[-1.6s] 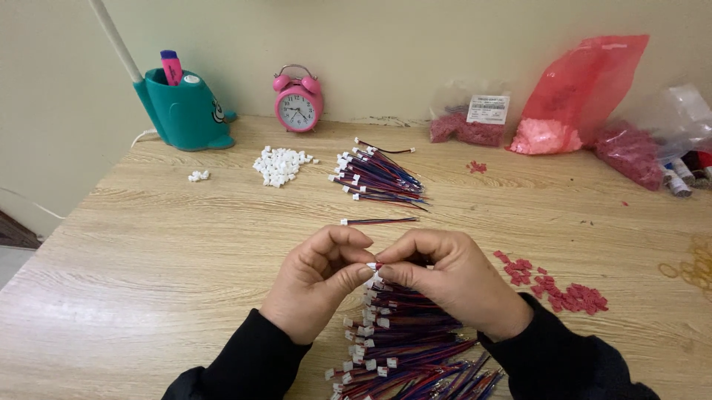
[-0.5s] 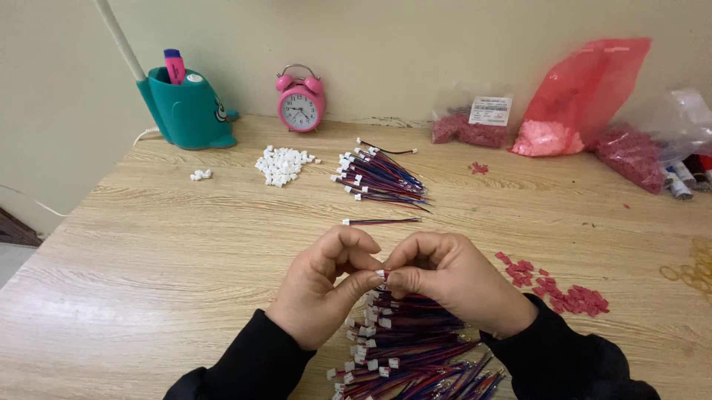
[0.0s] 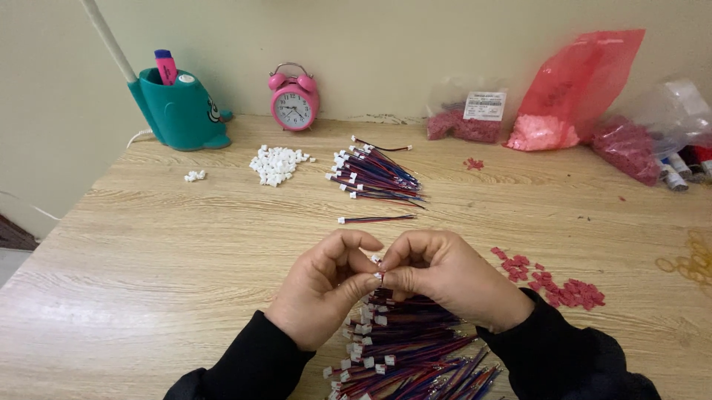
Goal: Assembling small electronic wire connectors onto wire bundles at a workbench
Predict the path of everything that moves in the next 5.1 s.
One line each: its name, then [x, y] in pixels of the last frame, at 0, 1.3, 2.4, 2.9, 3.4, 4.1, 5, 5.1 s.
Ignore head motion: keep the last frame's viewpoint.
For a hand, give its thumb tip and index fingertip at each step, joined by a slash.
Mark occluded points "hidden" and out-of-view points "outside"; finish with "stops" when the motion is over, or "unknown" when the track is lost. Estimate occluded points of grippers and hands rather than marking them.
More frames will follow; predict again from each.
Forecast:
red, blue and black wire with white connector: [390, 276] [392, 259] [415, 267] [415, 267] hidden hidden hidden hidden
red, blue and black wire with white connector: [376, 219] [376, 219] [378, 221] [401, 234] [401, 230] [392, 244] [396, 249] [400, 247]
small red plastic clip: hidden hidden hidden [447, 229] [368, 235] [367, 243] [376, 247] [377, 248]
left hand: [383, 280]/[378, 251] [363, 257]/[359, 228] [351, 244]/[348, 242] [360, 244]/[362, 239] [361, 237]/[362, 232] [361, 241]/[358, 226] [368, 249]/[367, 232] [367, 248]/[364, 228]
right hand: [380, 279]/[385, 274] [394, 260]/[386, 250] [497, 236]/[495, 251] [455, 230]/[447, 224] [374, 247]/[368, 238] [365, 251]/[363, 242] [373, 258]/[370, 248] [374, 256]/[369, 236]

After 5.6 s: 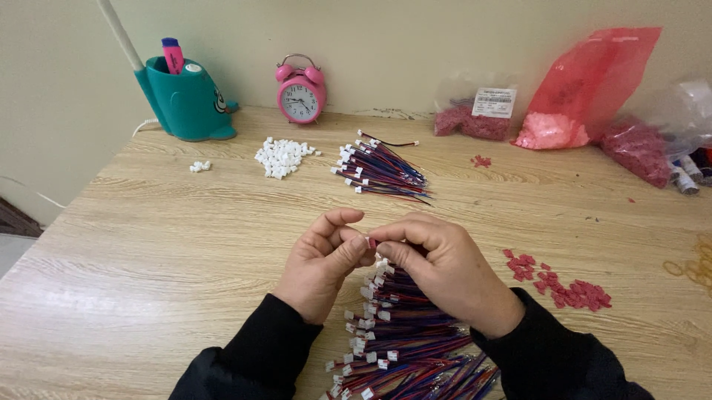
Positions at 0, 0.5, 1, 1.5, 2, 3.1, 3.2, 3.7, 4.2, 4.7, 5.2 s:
red, blue and black wire with white connector: [405, 244] [413, 256] [412, 250] [419, 263] [399, 261] [419, 265] [419, 265] [419, 265] hidden hidden hidden
red, blue and black wire with white connector: hidden hidden hidden hidden hidden [379, 215] [378, 220] [383, 229] [374, 232] [401, 236] [403, 241]
left hand: [362, 238]/[360, 216] [379, 259]/[382, 222] [372, 252]/[368, 212] [392, 273]/[398, 226] [329, 205]/[332, 196] [352, 233]/[354, 224] [350, 238]/[354, 229] [358, 237]/[359, 225] [358, 231]/[357, 226] [367, 237]/[364, 225] [369, 240]/[365, 228]
right hand: [376, 243]/[367, 238] [382, 259]/[380, 259] [383, 257]/[375, 251] [390, 265]/[392, 268] [407, 262]/[394, 265] [505, 245]/[511, 253] [512, 234]/[514, 236] [507, 221]/[499, 210] [385, 247]/[378, 230] [374, 241]/[371, 229] [374, 244]/[369, 231]

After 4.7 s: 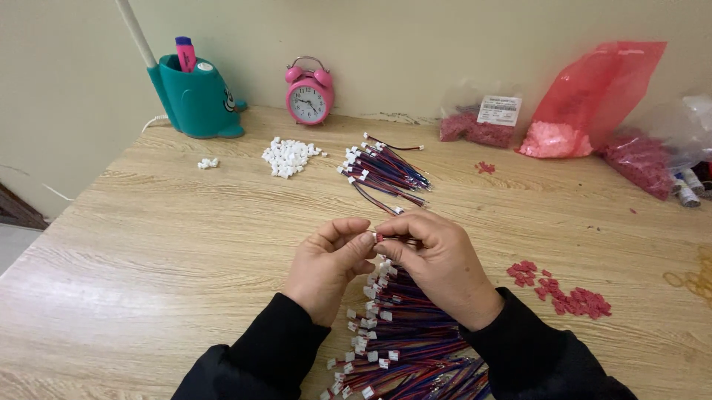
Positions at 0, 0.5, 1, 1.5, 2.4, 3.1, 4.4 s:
red, blue and black wire with white connector: [403, 238] [405, 243] [405, 243] [412, 249] [406, 262] [418, 266] [426, 269]
red, blue and black wire with white connector: [404, 212] [404, 212] [404, 212] [404, 212] [404, 212] [404, 212] [442, 238]
small red plastic clip: [379, 237] [381, 241] [379, 245] [382, 251] hidden hidden hidden
left hand: [369, 237]/[367, 226] [372, 240]/[367, 228] [372, 243]/[366, 225] [377, 248]/[375, 227] [386, 258]/[389, 233] [377, 269]/[383, 264] [407, 240]/[404, 232]
right hand: [376, 241]/[374, 230] [377, 244]/[372, 231] [379, 244]/[370, 236] [383, 255]/[378, 248] [392, 250]/[387, 250] [453, 267]/[466, 268] [480, 237]/[476, 232]

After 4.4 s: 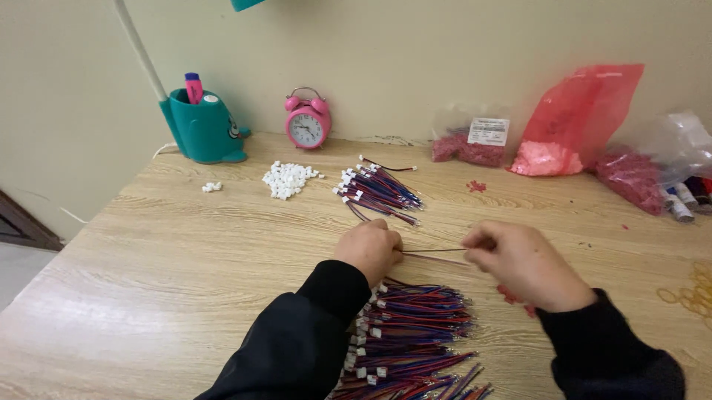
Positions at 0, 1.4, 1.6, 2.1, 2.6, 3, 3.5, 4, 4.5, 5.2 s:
red, blue and black wire with white connector: [432, 254] [384, 258] [400, 265] [407, 272] [408, 271] [411, 278] [414, 283] stops
red, blue and black wire with white connector: [358, 214] [358, 214] [358, 214] [358, 214] [358, 214] [358, 214] [358, 214] [384, 220] [400, 233] [409, 245]
small red plastic clip: hidden [392, 260] [378, 262] [380, 270] [382, 277] hidden hidden hidden hidden hidden
left hand: [402, 257]/[399, 249] [366, 258]/[370, 252] [373, 265]/[377, 255] [373, 270]/[372, 254] [378, 276]/[376, 248] [384, 287]/[386, 259] [338, 210]/[345, 196] [340, 219]/[350, 216] [355, 239]/[361, 238] [366, 247]/[374, 242]
right hand: [469, 254]/[465, 249] [390, 270]/[389, 257] [374, 265]/[381, 258] [378, 274]/[373, 266] [380, 276]/[374, 265] [381, 287]/[383, 282] [431, 256]/[419, 249] [504, 290]/[502, 286] [500, 284]/[502, 282] [501, 273]/[508, 278]

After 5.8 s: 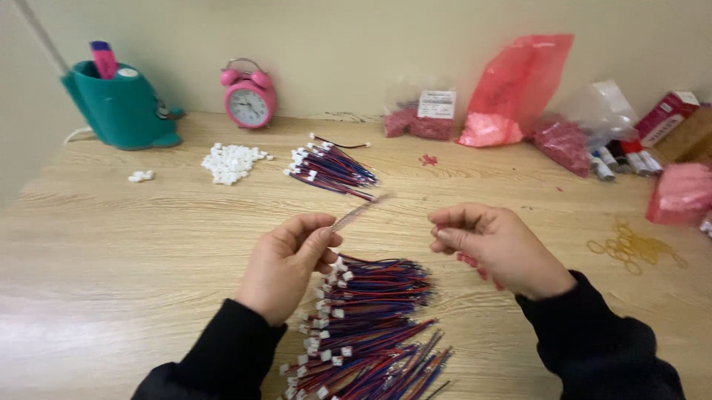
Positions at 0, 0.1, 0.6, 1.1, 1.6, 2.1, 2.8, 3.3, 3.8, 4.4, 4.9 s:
red, blue and black wire with white connector: [357, 211] [364, 217] [348, 228] [361, 238] [364, 239] [368, 243] [374, 246] [374, 260] stops
red, blue and black wire with white connector: hidden hidden hidden hidden hidden hidden hidden hidden [318, 193] [363, 209] [358, 217]
small red plastic clip: [436, 230] [424, 233] [337, 229] [335, 240] [337, 239] [336, 244] hidden hidden hidden hidden hidden
left hand: [328, 232]/[334, 222] [332, 231]/[340, 224] [329, 228]/[337, 223] [331, 234]/[332, 217] [326, 233]/[329, 219] [326, 236]/[323, 217] [349, 250]/[346, 220] [287, 177]/[291, 157] [284, 200]/[291, 189] [320, 229]/[329, 226] [310, 229]/[321, 221]
right hand: [439, 239]/[432, 223] [420, 244]/[415, 222] [335, 239]/[333, 226] [335, 246]/[330, 236] [331, 245]/[328, 229] [335, 243]/[324, 235] [343, 252]/[341, 244] [443, 214]/[435, 208] [454, 245]/[456, 240] [460, 232]/[460, 231] [442, 236]/[450, 236]

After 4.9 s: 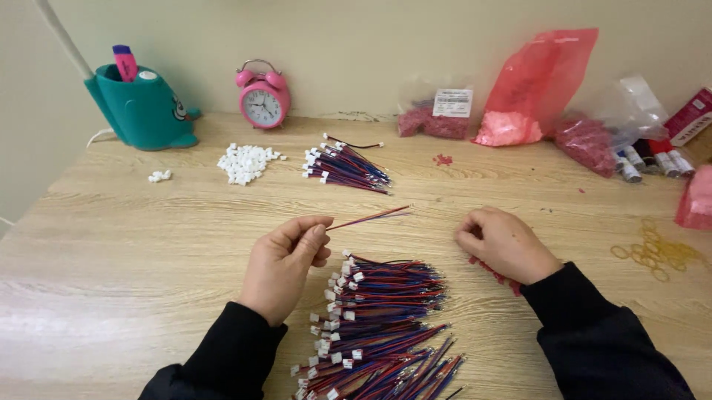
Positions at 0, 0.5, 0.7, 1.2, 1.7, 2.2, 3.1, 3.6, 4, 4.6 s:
red, blue and black wire with white connector: [367, 218] [371, 226] [361, 227] [372, 233] [373, 242] stops
left hand: [319, 230]/[331, 222] [326, 229]/[335, 222] [332, 235]/[336, 222] [339, 239]/[341, 222] [338, 242]/[341, 223] [340, 240]/[341, 220] [337, 242]/[337, 221] [339, 244]/[333, 219] [341, 252]/[335, 223] [351, 253]/[346, 227]
right hand: [454, 238]/[462, 238] [431, 223]/[421, 218] [373, 231]/[368, 226] [352, 236]/[345, 229] [343, 242]/[337, 238] [344, 243]/[340, 236] [339, 246]/[339, 233] [340, 252]/[343, 246] [347, 253]/[343, 248] [349, 251]/[354, 246]

